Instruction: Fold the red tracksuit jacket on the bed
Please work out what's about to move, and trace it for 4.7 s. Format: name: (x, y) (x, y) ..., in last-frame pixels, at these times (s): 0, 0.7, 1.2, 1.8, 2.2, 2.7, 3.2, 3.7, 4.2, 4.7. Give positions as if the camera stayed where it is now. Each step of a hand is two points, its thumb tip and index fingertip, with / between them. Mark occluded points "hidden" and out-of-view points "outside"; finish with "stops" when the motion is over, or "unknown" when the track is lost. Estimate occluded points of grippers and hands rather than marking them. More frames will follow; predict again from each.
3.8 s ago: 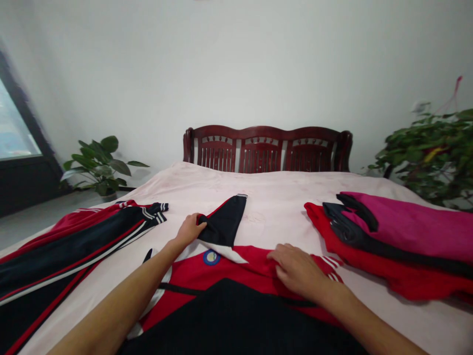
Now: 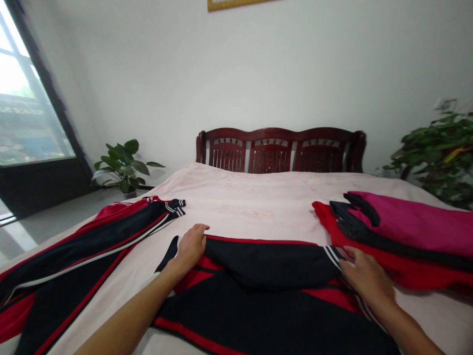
red, navy and white tracksuit jacket: (259, 294) (258, 295) (258, 295) (256, 297) (262, 302) (265, 302) (263, 302) (255, 302) stops
left hand: (204, 237)/(211, 230) (225, 252)/(223, 238) (225, 252)/(225, 238) (218, 247)/(219, 235) (224, 268)/(243, 259) (240, 280)/(249, 280) (244, 273)/(242, 277) (223, 256)/(216, 241) stops

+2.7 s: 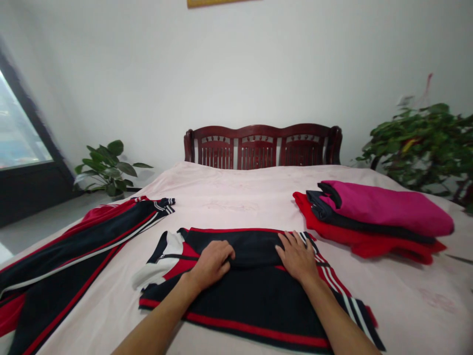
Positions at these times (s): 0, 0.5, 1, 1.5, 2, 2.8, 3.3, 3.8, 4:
left hand: (225, 264)/(233, 262) (228, 257)/(226, 261) (211, 246)/(204, 233) (209, 246)/(204, 234) (208, 245)/(204, 234) (219, 248)/(221, 237) (235, 248)/(244, 244) (243, 255)/(249, 246) (236, 246)/(244, 246)
right hand: (279, 246)/(279, 234) (278, 246)/(279, 234) (278, 245)/(279, 234) (284, 241)/(288, 232) (285, 242)/(288, 233) (299, 237)/(305, 231) (304, 241)/(305, 229) (307, 230)/(308, 227) (301, 232)/(304, 223)

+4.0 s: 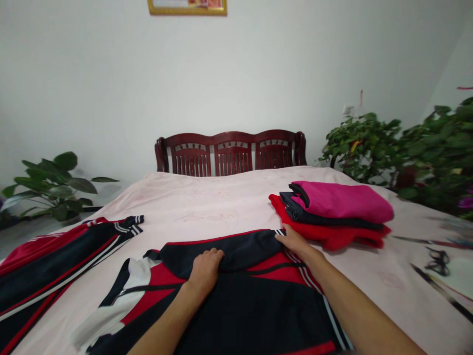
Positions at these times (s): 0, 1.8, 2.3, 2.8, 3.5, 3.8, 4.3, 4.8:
red, navy and white tracksuit jacket: (225, 291) (219, 300) (210, 301) (175, 309) (191, 298) (192, 297) (184, 307) (185, 310)
left hand: (214, 260)/(223, 259) (275, 286)/(270, 257) (264, 274)/(262, 245) (153, 280)/(164, 266) (209, 254)/(209, 241) (206, 255)/(207, 242) stops
right hand: (278, 234)/(280, 225) (299, 267)/(294, 273) (279, 259)/(268, 245) (177, 302)/(174, 286) outside/(161, 324) outside/(162, 325) (192, 345)/(186, 315) (258, 278)/(251, 259)

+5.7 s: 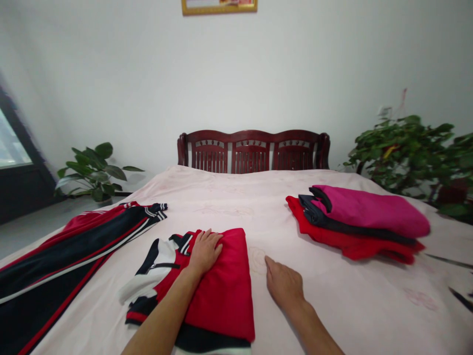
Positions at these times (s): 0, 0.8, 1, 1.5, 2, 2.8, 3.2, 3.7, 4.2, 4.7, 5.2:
left hand: (221, 243)/(224, 236) (221, 243)/(224, 236) (221, 243)/(224, 236) (220, 244)/(223, 234) (200, 241)/(194, 227) (195, 258)/(186, 258) (193, 261)/(183, 255) (192, 261)/(182, 256) (205, 245)/(203, 245) (202, 252)/(200, 253) (194, 262)/(188, 245)
right hand: (272, 267)/(266, 258) (269, 272)/(261, 264) (268, 271)/(261, 264) (258, 274)/(250, 268) (253, 274)/(246, 271) (253, 274)/(245, 272) (253, 275)/(246, 271) (254, 270)/(246, 254) (248, 273)/(242, 256) (236, 294)/(229, 273) (237, 295)/(227, 283)

